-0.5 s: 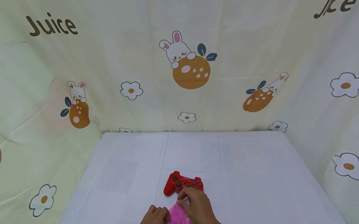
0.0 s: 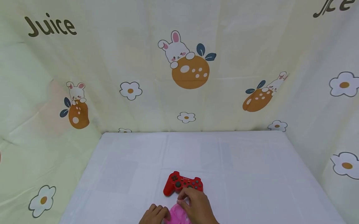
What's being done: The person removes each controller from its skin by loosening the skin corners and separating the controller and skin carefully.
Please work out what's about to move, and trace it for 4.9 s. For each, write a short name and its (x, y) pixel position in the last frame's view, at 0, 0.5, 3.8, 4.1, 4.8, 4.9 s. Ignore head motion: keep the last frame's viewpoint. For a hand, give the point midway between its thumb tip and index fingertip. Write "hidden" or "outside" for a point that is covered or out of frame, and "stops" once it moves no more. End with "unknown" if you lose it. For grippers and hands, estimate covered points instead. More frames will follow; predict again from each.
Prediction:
pink silicone controller skin: (179, 215) (179, 216) (194, 217) (191, 215) stops
left hand: (179, 220) (177, 216) (192, 202) (181, 206) (183, 211) (184, 213)

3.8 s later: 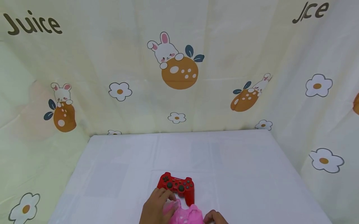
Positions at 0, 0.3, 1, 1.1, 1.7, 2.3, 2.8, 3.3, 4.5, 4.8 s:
pink silicone controller skin: (185, 216) (182, 215) (182, 215) (182, 215) (185, 215) (188, 212) (191, 207) (200, 197) (222, 179) (224, 175)
left hand: (183, 201) (172, 205) (174, 211) (175, 212) (178, 210) (179, 212) (181, 207) (188, 197) (208, 178) (211, 173)

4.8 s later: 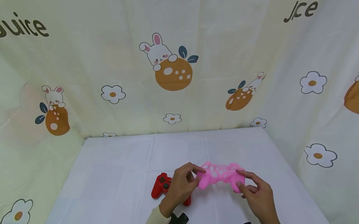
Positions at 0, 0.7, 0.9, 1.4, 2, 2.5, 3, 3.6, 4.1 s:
pink silicone controller skin: (221, 174) (223, 159) (221, 156) (221, 152) (220, 149) (218, 148) (216, 150) (216, 152) (216, 153)
left hand: (208, 173) (211, 158) (210, 155) (210, 151) (210, 147) (210, 147) (209, 148) (210, 149) (209, 151)
right hand: (239, 174) (241, 159) (240, 157) (240, 153) (238, 150) (236, 148) (234, 150) (233, 152) (233, 153)

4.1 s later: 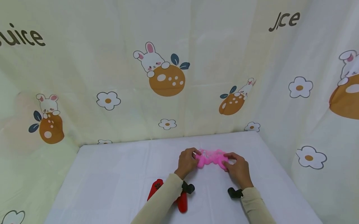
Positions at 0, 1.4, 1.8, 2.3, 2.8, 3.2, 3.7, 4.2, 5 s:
red game controller: (158, 186) (158, 186) (158, 186) (158, 186) (158, 186) (165, 177) (163, 180) (161, 182) (158, 172)
left hand: (204, 156) (196, 155) (187, 162) (173, 172) (169, 180) (167, 184) (165, 187) (165, 187) (163, 182)
right hand: (228, 157) (223, 156) (208, 162) (193, 173) (186, 180) (183, 185) (182, 188) (182, 188) (181, 182)

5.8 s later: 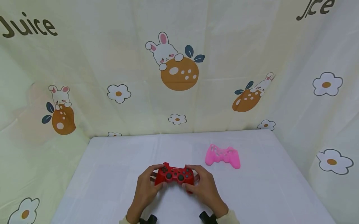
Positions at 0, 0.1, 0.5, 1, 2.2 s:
red game controller: (175, 175) (175, 174) (174, 171) (173, 165) hidden
left hand: (171, 172) (171, 171) (171, 167) (170, 163) unknown
right hand: (190, 173) (190, 172) (189, 169) (188, 164) unknown

